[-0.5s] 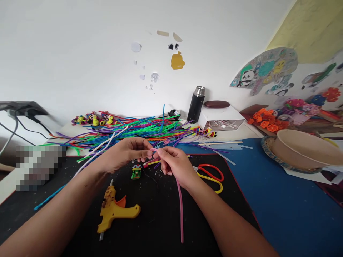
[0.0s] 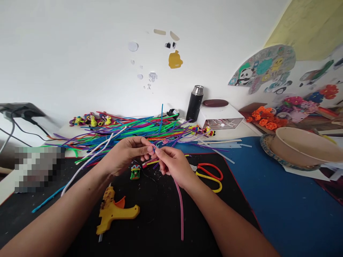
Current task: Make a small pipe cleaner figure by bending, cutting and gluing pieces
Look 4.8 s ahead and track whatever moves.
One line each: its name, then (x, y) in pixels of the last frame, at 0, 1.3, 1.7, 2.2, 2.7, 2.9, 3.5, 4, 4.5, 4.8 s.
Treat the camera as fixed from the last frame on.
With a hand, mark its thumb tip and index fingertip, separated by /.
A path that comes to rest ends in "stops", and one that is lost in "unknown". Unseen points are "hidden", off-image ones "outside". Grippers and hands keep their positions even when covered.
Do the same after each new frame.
right hand: (155, 148)/(154, 159) (156, 149)/(159, 154) (156, 148)/(159, 154) (159, 144)/(159, 153) (157, 146)/(155, 155) (156, 147)/(153, 157) (154, 148)/(151, 158) (157, 146)/(154, 150) (156, 148)/(151, 150) (156, 149)/(150, 153)

